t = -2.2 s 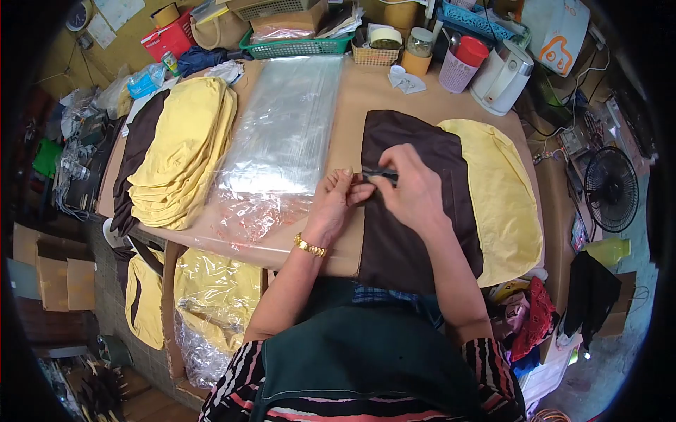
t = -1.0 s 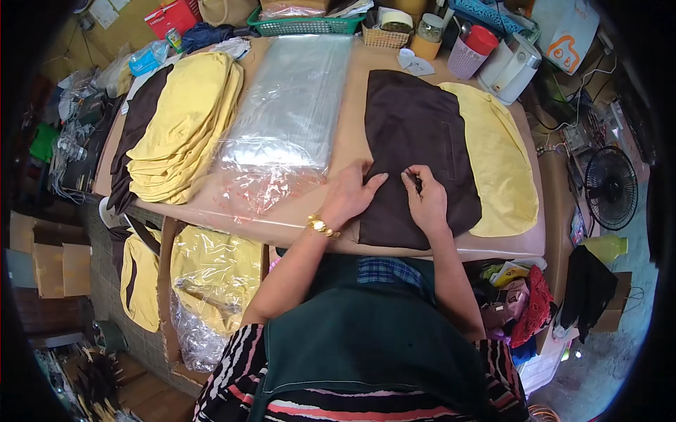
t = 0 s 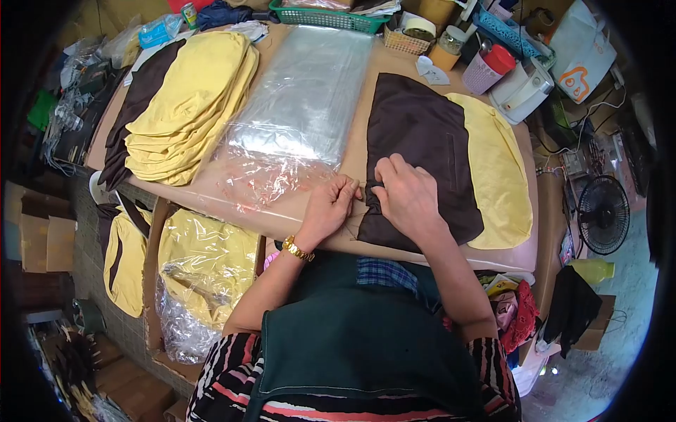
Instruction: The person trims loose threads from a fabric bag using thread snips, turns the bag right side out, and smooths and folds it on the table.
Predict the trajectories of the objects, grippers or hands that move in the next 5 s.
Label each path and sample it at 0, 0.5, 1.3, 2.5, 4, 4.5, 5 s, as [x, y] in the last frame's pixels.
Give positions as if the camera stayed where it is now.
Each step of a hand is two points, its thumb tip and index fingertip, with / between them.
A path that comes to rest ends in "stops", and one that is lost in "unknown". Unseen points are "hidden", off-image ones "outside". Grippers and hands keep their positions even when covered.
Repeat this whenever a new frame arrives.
black thread snips: [374, 189] [407, 158] [376, 190] [415, 167] [402, 166] [385, 201] [388, 201]
left hand: [354, 183]/[356, 198] [363, 204]/[354, 210] [351, 189]/[353, 200] [387, 207]/[372, 198] [365, 196]/[369, 201] [358, 193]/[361, 203] [357, 189]/[363, 202]
right hand: [379, 190]/[383, 179] [388, 162]/[404, 145] [379, 197]/[383, 181] [407, 169]/[423, 160] [394, 160]/[402, 164] [387, 209]/[392, 195] [381, 205]/[395, 191]

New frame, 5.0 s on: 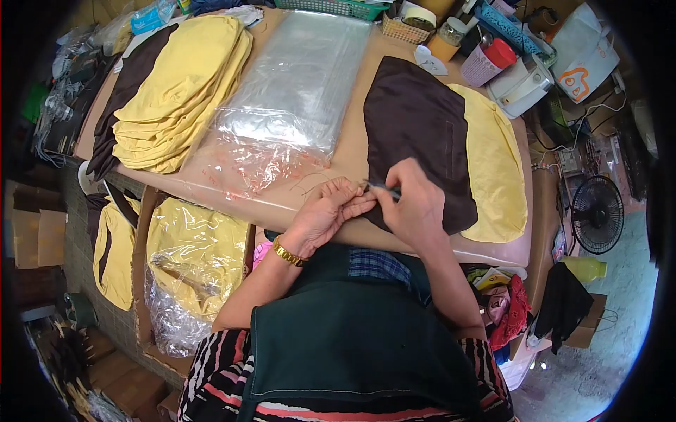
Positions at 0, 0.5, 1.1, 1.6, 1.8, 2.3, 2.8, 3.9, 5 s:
black thread snips: [383, 191] [408, 163] [412, 156] [390, 181] [388, 180] [400, 182] [373, 199] [403, 183] [377, 195]
left hand: [351, 178]/[357, 191] [373, 199]/[355, 196] [341, 187]/[347, 196] [327, 200]/[319, 176] [360, 202]/[354, 188] [345, 188]/[349, 198] [341, 188]/[347, 200] [355, 190]/[359, 188] [353, 181]/[360, 193]
right hand: [376, 195]/[391, 181] [389, 163]/[409, 155] [395, 155]/[413, 146] [380, 180]/[391, 169] [385, 181]/[390, 174] [384, 175]/[397, 174] [379, 208]/[382, 190] [375, 183]/[387, 186] [384, 206]/[396, 200]

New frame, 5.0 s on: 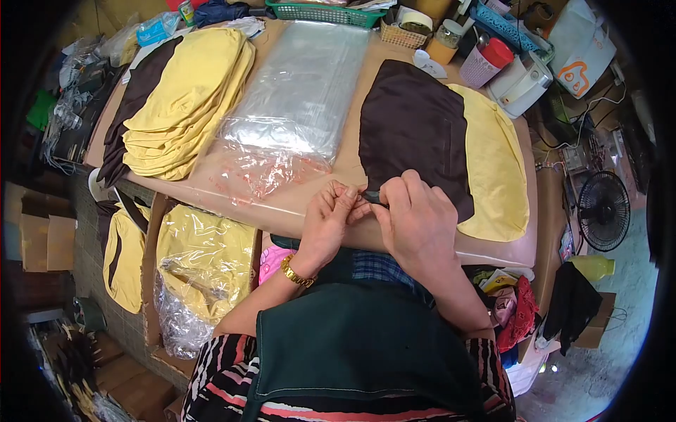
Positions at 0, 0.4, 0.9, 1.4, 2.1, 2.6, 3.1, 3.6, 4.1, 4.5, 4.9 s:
yellow fabric bag with dark brown lining: [445, 151] [444, 150] [441, 151] [460, 156] [435, 183] [421, 182] [414, 180] [408, 179] [415, 159] [375, 4] [410, 132]
black thread snips: [373, 196] [369, 197] [391, 203] [392, 204] [479, 129] [475, 128] [453, 107] [428, 86] stops
left hand: [351, 184]/[358, 195] [349, 188]/[353, 200] [278, 185]/[274, 209] [237, 219]/[229, 232] [449, 111]/[449, 88] [331, 63]/[307, 57] [313, 70]/[315, 44] [330, 80]/[330, 58] [390, 138]/[379, 92] outside [351, 227]/[373, 197]
right hand: [381, 207]/[391, 200] [379, 206]/[386, 201] [386, 202]/[392, 194] [396, 211]/[394, 198] [476, 124]/[479, 126] [471, 126]/[473, 129] [415, 76]/[425, 69] [358, 76]/[370, 70] [454, 28]/[462, 2] unknown

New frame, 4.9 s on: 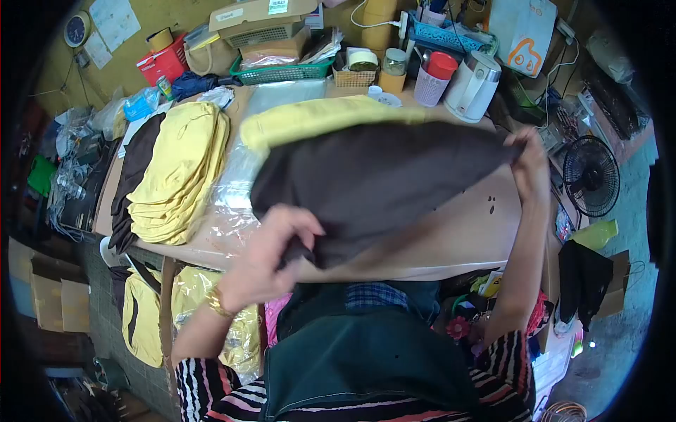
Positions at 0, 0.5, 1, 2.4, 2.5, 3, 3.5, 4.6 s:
yellow fabric bag with dark brown lining: [370, 169] [351, 175] [356, 191] [352, 201] [350, 201] [375, 189] [393, 106] [374, 190]
left hand: [307, 262]/[315, 236] [379, 259]/[379, 255] [370, 228]/[378, 216] [359, 232]/[359, 214] [356, 228]/[357, 212] [393, 199]/[397, 195] [383, 198]/[381, 194] [354, 194]/[354, 192]
right hand: [518, 151]/[517, 135] [423, 265]/[430, 236] [412, 255]/[422, 251] [385, 258]/[397, 238] [386, 258]/[396, 238] [379, 244]/[383, 220] [359, 155]/[365, 129] [387, 187]/[394, 166]

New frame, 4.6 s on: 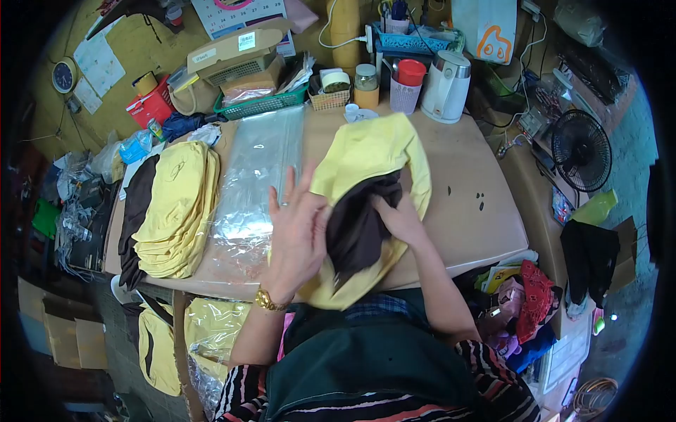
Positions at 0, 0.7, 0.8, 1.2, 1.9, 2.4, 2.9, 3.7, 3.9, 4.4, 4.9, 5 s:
yellow fabric bag with dark brown lining: [359, 206] [330, 172] [319, 171] [350, 177] [355, 171] [374, 154] [333, 162] [381, 179] [383, 181] [355, 214] [364, 279] [363, 285]
left hand: [327, 214]/[326, 213] [375, 267]/[377, 267] [346, 241]/[348, 240] [370, 269]/[376, 267] [308, 164]/[259, 136] [339, 187]/[333, 176] [330, 180]/[326, 163] [322, 214]/[298, 195] [333, 224]/[328, 201] [264, 242]/[291, 225] [264, 256]/[279, 253] [262, 266]/[277, 264]
right hand: [366, 202]/[372, 181] [343, 148]/[347, 120] [346, 150]/[346, 125] [344, 154]/[348, 127] [409, 137]/[400, 127] [384, 177]/[380, 162] [360, 181]/[369, 156] [358, 204]/[361, 199] [345, 204]/[340, 202] [371, 230]/[379, 229] [441, 299]/[450, 284] [446, 281]/[459, 265]

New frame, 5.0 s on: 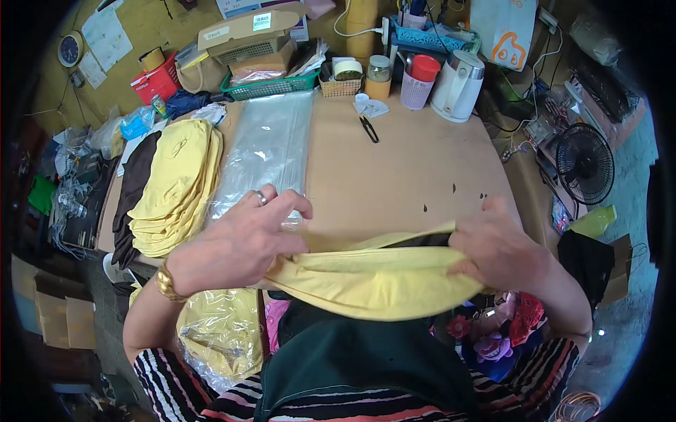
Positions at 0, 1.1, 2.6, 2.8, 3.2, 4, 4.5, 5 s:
yellow fabric bag with dark brown lining: [372, 274] [347, 124] [376, 186] [378, 186] [377, 187] [369, 188] [369, 198] [388, 203]
left hand: [267, 249]/[284, 247] [205, 154]/[230, 116] [364, 225]/[374, 192] [368, 224]/[377, 212] [371, 221]/[368, 213] [382, 230]/[374, 229] [315, 237]/[305, 238] [341, 254]/[333, 260]
right hand: [454, 276]/[467, 261] [454, 172]/[465, 159] [362, 256]/[368, 228] [358, 257]/[367, 228] [357, 256]/[367, 226] [357, 259]/[363, 230] [364, 257]/[368, 246] [343, 263]/[349, 253]

